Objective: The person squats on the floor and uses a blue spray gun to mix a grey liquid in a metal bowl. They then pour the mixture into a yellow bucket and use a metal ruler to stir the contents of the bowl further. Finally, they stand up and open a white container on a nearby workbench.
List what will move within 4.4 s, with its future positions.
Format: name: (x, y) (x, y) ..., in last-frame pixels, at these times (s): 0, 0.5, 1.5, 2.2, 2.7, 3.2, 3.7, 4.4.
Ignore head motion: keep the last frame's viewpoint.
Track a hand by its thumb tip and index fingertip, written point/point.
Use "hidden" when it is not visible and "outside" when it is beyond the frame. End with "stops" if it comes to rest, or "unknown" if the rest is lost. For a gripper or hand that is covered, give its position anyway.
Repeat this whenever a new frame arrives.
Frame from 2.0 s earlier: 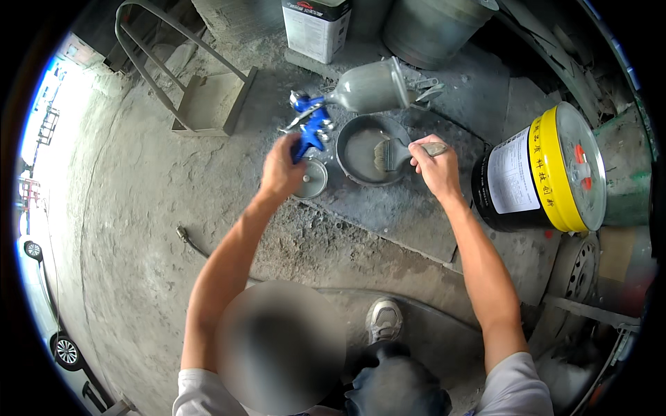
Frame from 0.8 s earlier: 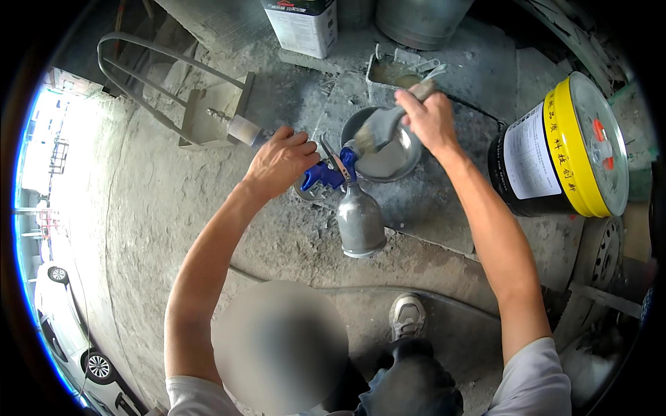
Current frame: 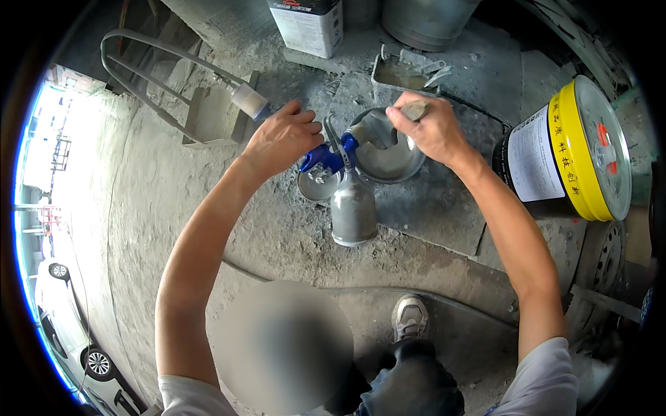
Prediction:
blue spray gun with grey cup: (339, 168) (345, 158) (328, 120) (323, 138) (324, 133) (336, 139) (319, 143) (321, 153)
grey paintbrush: (385, 125) (408, 144) (404, 154) (397, 132) (392, 150) (376, 133) (403, 146) (406, 92)
silver spray gun air cap: hidden hidden (364, 146) (352, 143) (350, 171) (358, 180) (336, 168) (319, 174)
left hand: (304, 144)/(305, 146) (287, 152)/(306, 146) (342, 161)/(319, 174) (327, 170)/(322, 176) (325, 178)/(291, 175) (330, 177)/(299, 180) (301, 161)/(276, 187) (288, 166)/(280, 198)
right hand: (385, 113)/(391, 118) (408, 137)/(413, 136) (403, 145)/(410, 147) (427, 111)/(420, 122) (391, 150)/(395, 147) (383, 134)/(382, 132) (403, 146)/(405, 143) (416, 74)/(416, 83)

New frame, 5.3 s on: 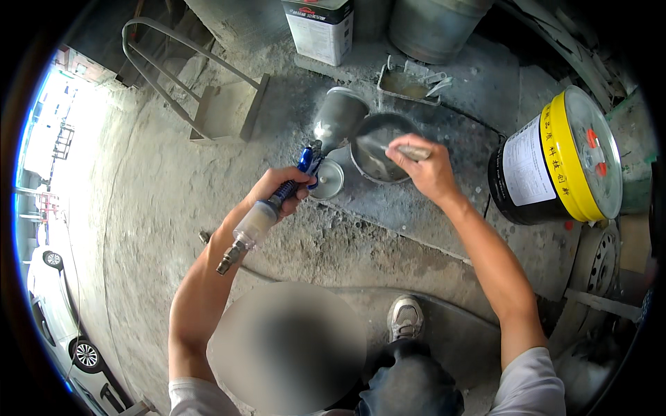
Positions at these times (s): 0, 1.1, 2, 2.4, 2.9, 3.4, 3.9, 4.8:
blue spray gun with grey cup: (310, 156) (309, 128) (323, 149) (326, 147) (278, 106) (311, 146) (306, 158) (304, 166)
grey paintbrush: (395, 150) (395, 150) (401, 116) (379, 109) (406, 143) (387, 112) (401, 149) (396, 161)
silver spray gun air cap: hidden (265, 113) (301, 125) (305, 118) (325, 147) (342, 172) hidden hidden
left hand: (304, 176)/(312, 183) (290, 180)/(276, 174) (284, 191)/(280, 175) (299, 187)/(293, 171) (290, 141)/(293, 141) (298, 173)/(296, 190) (276, 194)/(265, 189) (275, 186)/(260, 181)
right hand: (388, 155)/(393, 149) (391, 152)/(398, 151) (413, 94)/(416, 104) (392, 84)/(394, 96) (403, 135)/(411, 136) (408, 101)/(403, 109) (401, 145)/(406, 146) (426, 152)/(416, 147)

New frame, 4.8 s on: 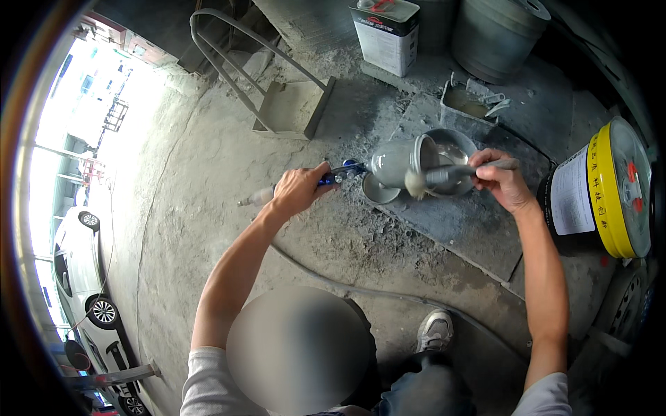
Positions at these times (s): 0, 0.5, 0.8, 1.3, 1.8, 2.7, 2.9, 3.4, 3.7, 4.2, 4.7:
blue spray gun with grey cup: (364, 170) (348, 170) (347, 174) (353, 136) (353, 135) (400, 260) (404, 268) (400, 280) (391, 284) (386, 285) (385, 284)
grey paintbrush: (453, 175) (461, 161) (455, 168) (462, 153) (471, 180) stops
black and yellow drum: (595, 190) (595, 190) (595, 190) (595, 190) (595, 190) (603, 198) (602, 228) (520, 280) (507, 273) (505, 270) (507, 266)
left hand: (334, 184)/(321, 178) (317, 188)/(306, 180) (315, 191)/(305, 183) (310, 160)/(311, 143) (320, 171)/(310, 164) (363, 284)/(353, 281) (368, 290)/(359, 286) (364, 301)/(357, 296) (354, 304)/(350, 299) stops
right hand: (481, 170)/(472, 163) (461, 172)/(460, 165) (479, 181)/(470, 173) (476, 152)/(470, 149) (521, 192)/(522, 179) (632, 168)/(627, 181) (629, 203)/(622, 220) (512, 272)/(502, 295) (463, 277)/(454, 297) (446, 277)/(438, 295) (447, 276)/(439, 293)

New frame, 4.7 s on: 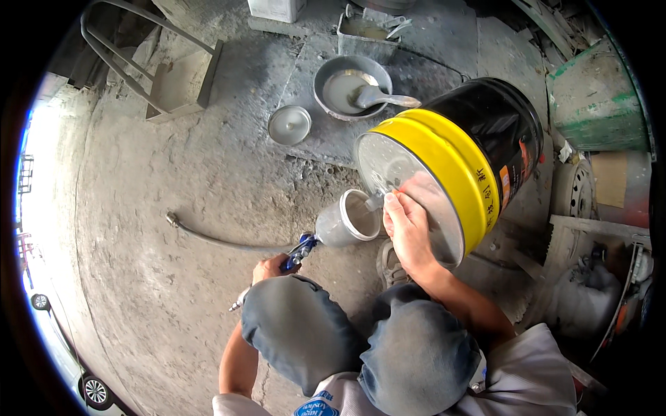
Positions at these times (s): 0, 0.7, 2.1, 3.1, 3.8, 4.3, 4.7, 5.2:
blue spray gun with grey cup: (323, 233) (340, 212) (273, 78) (267, 84) (307, 113) (325, 115) (325, 132) (293, 172)
black and yellow drum: (450, 168) (519, 134) (530, 103) (528, 110) stops
silver spray gun air cap: hidden hidden (315, 95) (314, 101) (320, 161) (339, 159) (341, 167) (363, 101)
left hand: (297, 267)/(289, 263) (322, 238)/(314, 229) (284, 131)/(286, 141) (281, 138)/(282, 150) (282, 171)/(260, 190) (300, 164)/(281, 182) (299, 179)/(279, 195) (277, 212)/(261, 216)
right hand: (389, 194)/(387, 215) (537, 110)/(532, 122) (564, 72)/(563, 84) (580, 66)/(585, 58) (306, 166)/(308, 154) (343, 133)/(330, 150) (347, 134)/(327, 149) (368, 77)/(358, 75)

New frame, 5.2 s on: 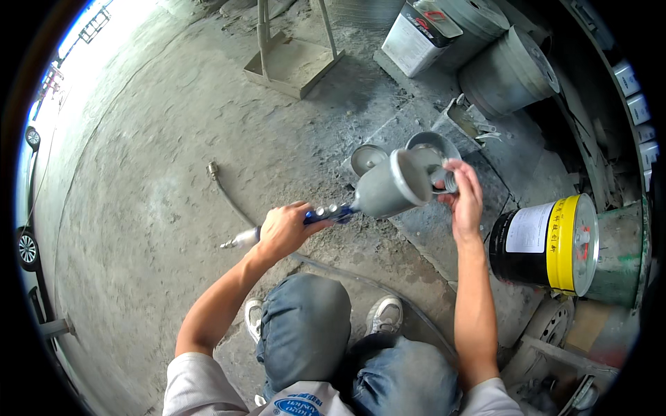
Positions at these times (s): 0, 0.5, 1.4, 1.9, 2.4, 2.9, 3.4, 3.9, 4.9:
blue spray gun with grey cup: (359, 203) (310, 232) (306, 219) (331, 216) (351, 207) (346, 217) (343, 240) (358, 218) hidden
round grey cup lid: (368, 160) (368, 160) (445, 126) (443, 171) (405, 180) (402, 195) (400, 236) (421, 205) hidden
left hand: (328, 226)/(309, 221) (290, 257)/(273, 257) (287, 251)/(274, 252) (309, 244)/(290, 244) (323, 236)/(303, 235) (324, 241)/(305, 240) (320, 251)/(302, 243) (330, 236)/(316, 229) outside
right hand: (461, 168)/(452, 161) (378, 188)/(382, 181) (455, 146)/(457, 146) (463, 172)/(464, 179) (420, 170)/(410, 169) (393, 199)/(409, 168) (423, 251)/(376, 225) (404, 232)/(426, 176) unknown

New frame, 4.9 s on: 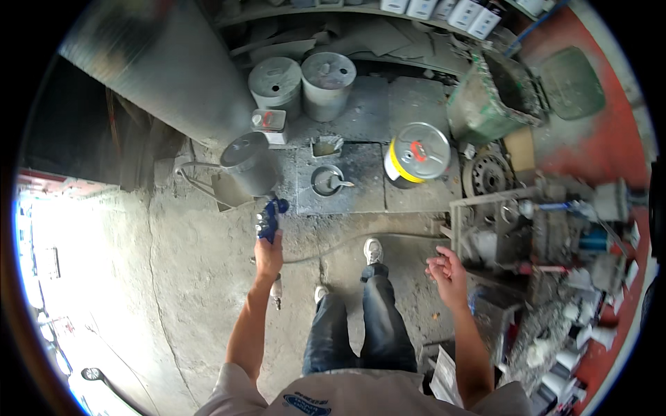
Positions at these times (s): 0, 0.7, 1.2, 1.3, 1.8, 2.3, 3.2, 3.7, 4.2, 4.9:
blue spray gun with grey cup: (262, 196) (452, 265) (598, 309) (595, 315) (593, 329) (584, 313) stops
round grey cup lid: (245, 152) (559, 224) (625, 310) (617, 316) (606, 333) (597, 317) stops
left hand: (278, 231)/(276, 243) (359, 238)/(348, 255) (520, 294)/(516, 296) (523, 306)/(523, 303) (547, 315)/(547, 306) (539, 303)/(536, 292) (518, 345)/(520, 341) (532, 353)/(534, 348) (543, 365)/(545, 361) (560, 323)/(564, 300)
right hand: (432, 266)/(437, 250) (494, 368)/(498, 359) (522, 376)/(523, 371) (519, 381)/(520, 376) (494, 411)/(493, 408) (516, 399)/(515, 395) (541, 380)/(539, 386) (541, 381)/(538, 386) (544, 380)/(540, 386) (535, 384)/(533, 390)

